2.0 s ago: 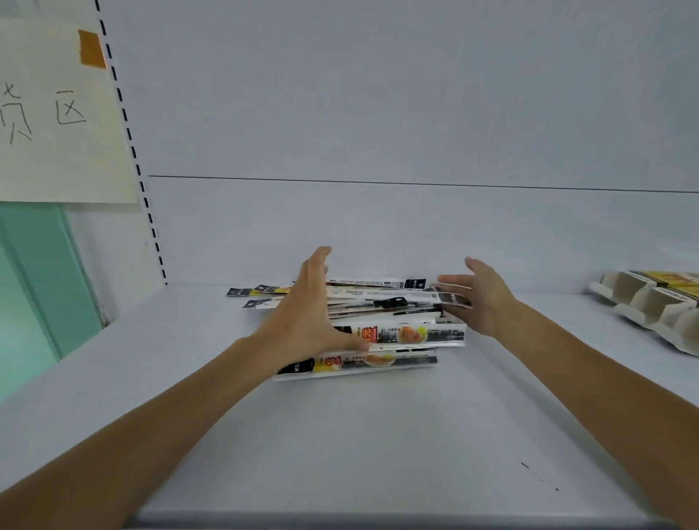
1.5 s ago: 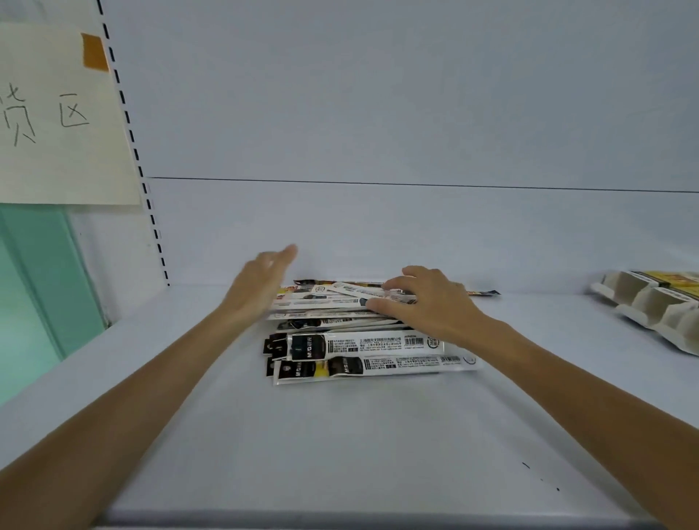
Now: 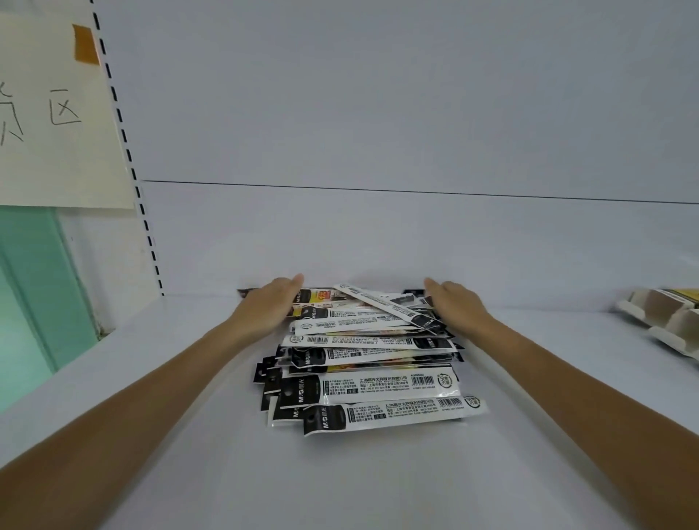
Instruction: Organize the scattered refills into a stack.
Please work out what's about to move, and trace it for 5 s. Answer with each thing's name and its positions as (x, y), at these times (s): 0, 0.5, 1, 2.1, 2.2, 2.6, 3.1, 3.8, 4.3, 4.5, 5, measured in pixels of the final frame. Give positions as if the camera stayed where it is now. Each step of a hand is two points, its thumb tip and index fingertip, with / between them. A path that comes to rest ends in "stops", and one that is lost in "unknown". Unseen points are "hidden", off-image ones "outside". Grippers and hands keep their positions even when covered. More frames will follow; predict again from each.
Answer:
pile of packaged pen refills: (364, 352) (364, 354) (364, 357) (364, 353) (364, 354) (364, 356) (364, 354) (364, 360) (360, 363) stops
left hand: (300, 275)/(301, 290) (254, 288)/(242, 296) (279, 275)/(289, 279) (320, 286)/(320, 286) (313, 289)/(313, 290) (300, 296)/(319, 295) (269, 266)/(272, 271) (304, 268)/(313, 280) (324, 269)/(334, 294) (329, 279)/(334, 288) (314, 280)/(312, 273)
right hand: (431, 276)/(436, 301) (394, 283)/(396, 285) (391, 296)/(406, 280) (405, 287)/(405, 280) (414, 295)/(407, 277) (356, 310)/(366, 285) (447, 283)/(454, 306) (420, 293)/(407, 318) (409, 277)/(411, 290) (410, 274)/(414, 282) (427, 293)/(431, 284)

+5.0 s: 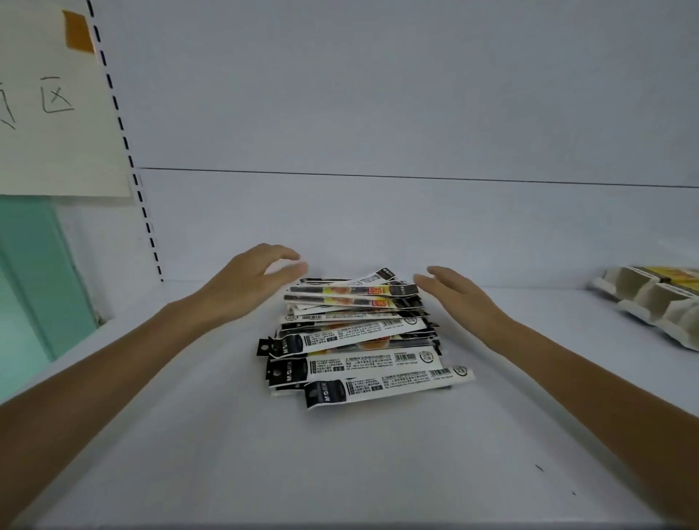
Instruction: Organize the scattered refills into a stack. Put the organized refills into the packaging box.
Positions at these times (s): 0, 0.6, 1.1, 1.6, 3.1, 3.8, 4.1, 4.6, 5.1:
pile of packaged pen refills: (355, 339) (363, 329) (347, 323) (326, 318) stops
small bunch of packaged refills: hidden hidden hidden hidden (313, 275) (219, 259) (185, 276) (199, 279) (268, 290)
left hand: (312, 259)/(309, 254) (370, 381)/(376, 299) (335, 368)/(346, 296) (285, 261)/(274, 242) (289, 278)/(297, 273) (233, 234)/(262, 254) (200, 258)/(212, 271) (215, 272)/(228, 274) (283, 261)/(298, 281)
right hand: (417, 271)/(420, 265) (420, 269)/(414, 289) (377, 272)/(374, 288) (424, 253)/(421, 260) (329, 270)/(316, 254) (240, 310)/(241, 291) (314, 284)/(316, 269) (295, 250)/(294, 255) (282, 275)/(280, 281)

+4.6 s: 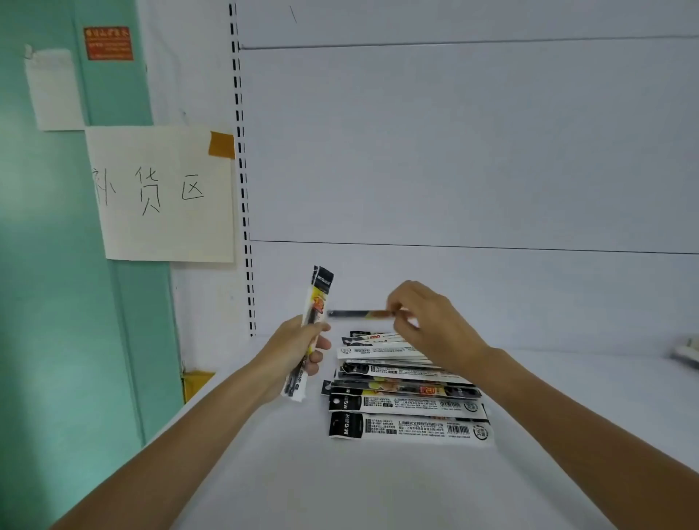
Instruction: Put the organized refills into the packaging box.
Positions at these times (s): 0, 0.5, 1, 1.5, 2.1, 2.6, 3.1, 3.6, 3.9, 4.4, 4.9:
small bunch of packaged refills: (309, 333) (380, 345) (671, 316) outside outside outside outside outside hidden hidden hidden
left hand: (322, 328)/(331, 330) (390, 319)/(403, 338) (690, 321)/outside outside outside outside outside outside outside outside outside
right hand: (393, 311)/(393, 314) (393, 332)/(388, 337) (625, 402)/(613, 366) outside outside outside outside outside outside outside outside

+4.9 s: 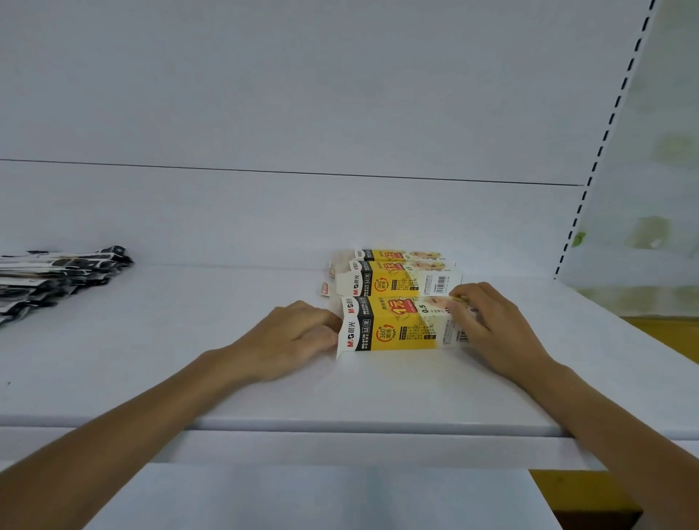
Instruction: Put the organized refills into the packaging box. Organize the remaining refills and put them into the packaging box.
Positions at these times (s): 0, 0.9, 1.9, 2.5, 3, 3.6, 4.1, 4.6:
yellow refill packaging box: (401, 323) (346, 319) stops
left hand: (339, 331)/(348, 336) outside outside outside outside outside outside outside
right hand: (448, 298)/(448, 297) outside outside (2, 288)/(7, 285) (2, 284)/(18, 261) outside outside outside

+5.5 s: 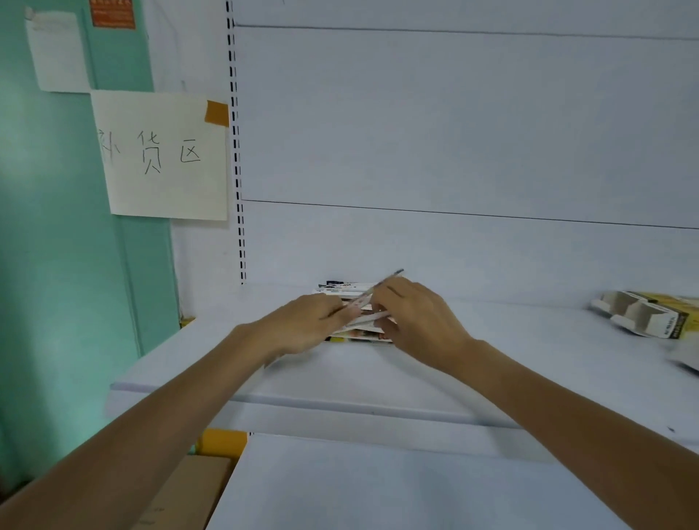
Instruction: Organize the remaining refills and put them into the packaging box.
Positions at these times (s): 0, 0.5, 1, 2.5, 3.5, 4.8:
small bunch of packaged refills: (355, 309) (404, 335) (489, 333) outside outside hidden
yellow refill packaging box: (688, 353) (688, 353) (688, 353) outside outside outside
left hand: (357, 303)/(337, 327) (402, 350)/(393, 344) (485, 332)/(476, 319) outside/(613, 335) (669, 346)/(673, 334) outside
right hand: (388, 326)/(382, 315) (415, 333)/(422, 296) (506, 317)/(505, 335) outside outside outside

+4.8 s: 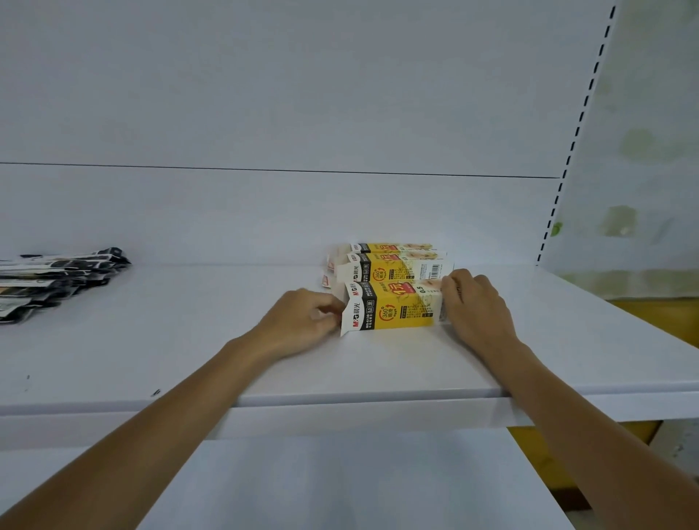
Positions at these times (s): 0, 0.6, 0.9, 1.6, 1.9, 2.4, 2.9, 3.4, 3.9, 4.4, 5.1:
left hand: (339, 317)/(355, 315) (330, 308)/(348, 286) (347, 335)/(373, 313) (349, 329)/(371, 313) (294, 296)/(302, 268) outside outside outside outside outside outside
right hand: (449, 278)/(451, 284) (445, 280)/(444, 286) (448, 289)/(454, 291) (461, 332)/(470, 320) (413, 241)/(411, 212) (18, 207)/outside outside (5, 279)/(24, 283) (10, 268)/(7, 270) outside/(3, 240) outside

